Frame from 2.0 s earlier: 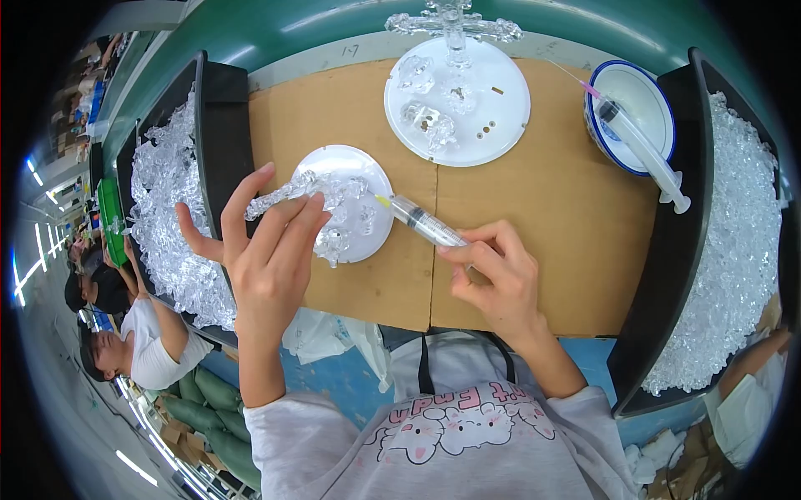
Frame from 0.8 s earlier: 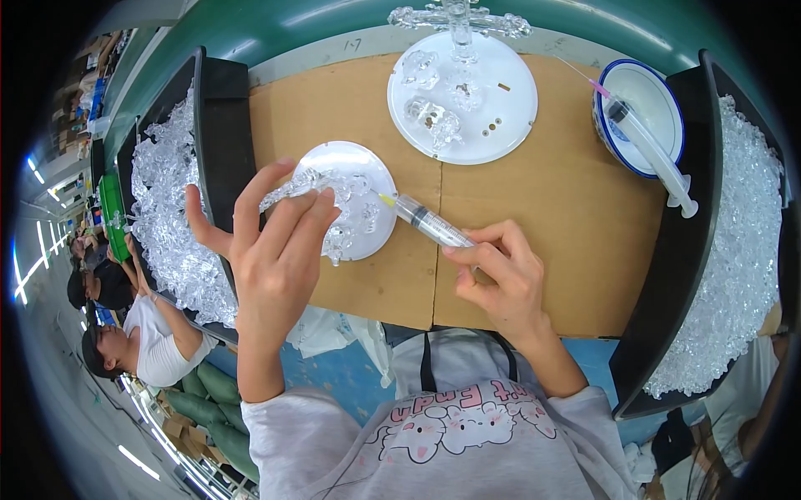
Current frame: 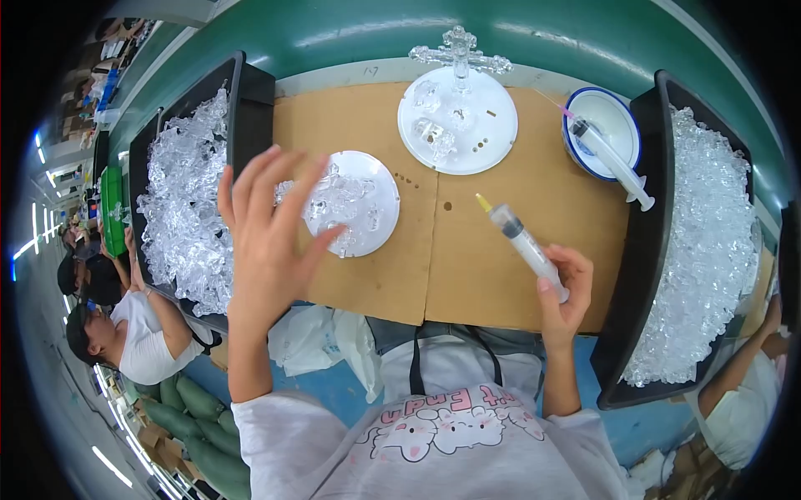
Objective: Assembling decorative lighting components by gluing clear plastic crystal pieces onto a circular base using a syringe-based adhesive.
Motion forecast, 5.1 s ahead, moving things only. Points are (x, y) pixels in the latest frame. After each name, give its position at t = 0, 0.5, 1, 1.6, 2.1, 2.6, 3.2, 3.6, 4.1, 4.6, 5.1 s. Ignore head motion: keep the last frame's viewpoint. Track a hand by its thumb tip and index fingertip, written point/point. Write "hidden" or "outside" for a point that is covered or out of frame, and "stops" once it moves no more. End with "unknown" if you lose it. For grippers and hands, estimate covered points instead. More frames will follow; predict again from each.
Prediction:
white round base with crystal cross: (350, 204) (332, 156) (367, 5) (377, 23) stops
white round base with crystal cross: (457, 120) (457, 120) (457, 120) (394, 99) (327, 263) (275, 281) (275, 281) (300, 269) (326, 260) (338, 253) (352, 244)
clear crystal figurine: hidden hidden hidden hidden (190, 167) (180, 238) (372, 246) (368, 220) (369, 232) (364, 250) (367, 243)
left hand: (327, 208)/(326, 167) (280, 131)/(278, 114) outside (396, 45)/(395, 39) (312, 235)/(294, 212) (294, 333)/(273, 296) (368, 292)/(346, 273) (354, 281)/(328, 262) (372, 279)/(353, 268) (372, 278)/(356, 269) (369, 274)/(359, 265)
right hand: (542, 276)/(555, 248) (560, 281)/(582, 254) (549, 320)/(564, 297) (566, 320)/(574, 302) (211, 166)/(199, 153) (218, 197)/(176, 218) (407, 235)/(409, 205) (402, 208)/(410, 192) (400, 216)/(411, 199) (398, 236)/(404, 214) (394, 238)/(402, 212)

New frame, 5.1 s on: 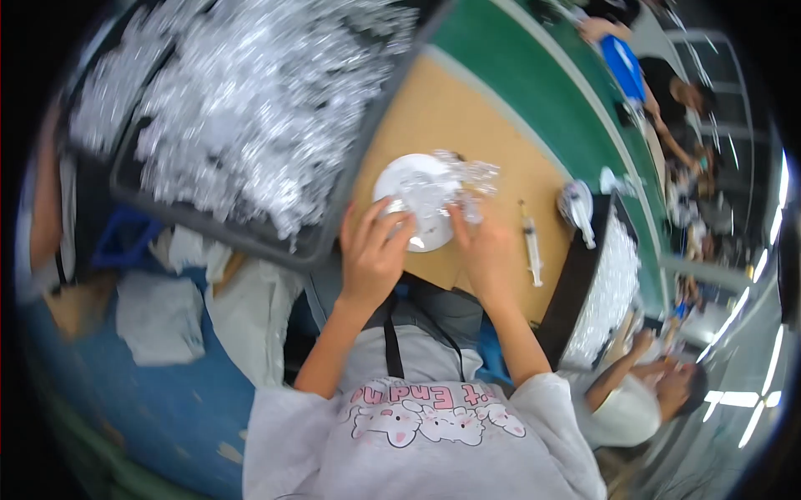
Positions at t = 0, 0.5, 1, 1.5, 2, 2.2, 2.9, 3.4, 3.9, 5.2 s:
syringe with yellow needle: (532, 247) (532, 247) (532, 247) (532, 247) (532, 247) (532, 247) (507, 260) (477, 260) (476, 258) hidden
clear crystal figurine: (466, 204) (456, 191) stops
small clear crystal piece: hidden hidden hidden (505, 289) (455, 210) (452, 218) (448, 215) (447, 216) (447, 215) hidden
left hand: (402, 237)/(410, 223) (402, 231)/(407, 222) (407, 242)/(413, 225) (489, 300)/(492, 272) (436, 242)/(443, 223) (432, 235)/(437, 220) (420, 230)/(425, 223) (416, 231)/(419, 226) (414, 232)/(418, 223) unknown
right hand: (450, 212)/(465, 196) (607, 258)/(614, 247) (592, 252)/(597, 246) (523, 295)/(527, 272) (451, 223)/(456, 211) (447, 224)/(453, 214) (499, 281)/(506, 267) (471, 289)/(479, 272) (469, 289)/(478, 271) unknown

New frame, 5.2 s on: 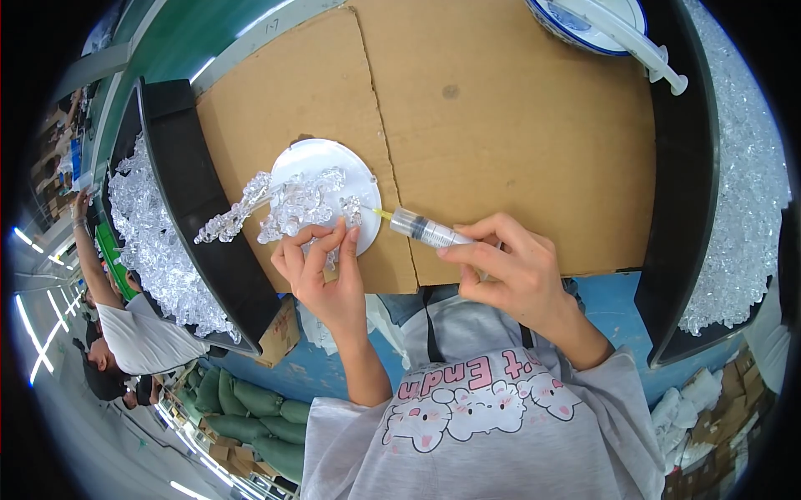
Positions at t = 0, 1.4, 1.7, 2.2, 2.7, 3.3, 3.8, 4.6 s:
syringe with yellow needle: hidden (440, 243) (459, 237) (437, 211) (422, 209) (422, 211) (425, 212) (464, 190)

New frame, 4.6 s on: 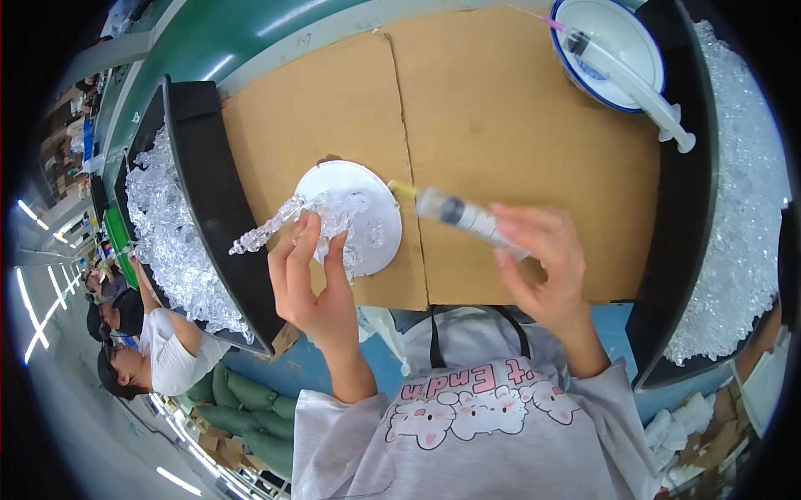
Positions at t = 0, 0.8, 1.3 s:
white round base with crystal cross: (347, 217) (346, 197) outside
syringe with yellow needle: (478, 222) (538, 185) (538, 185)
clear crystal figurine: (324, 229) (323, 207) (323, 207)
left hand: (336, 236)/(316, 215) (289, 193)/(274, 186) outside
right hand: (504, 244)/(501, 217) (578, 280)/(594, 257) (587, 281)/(601, 259)

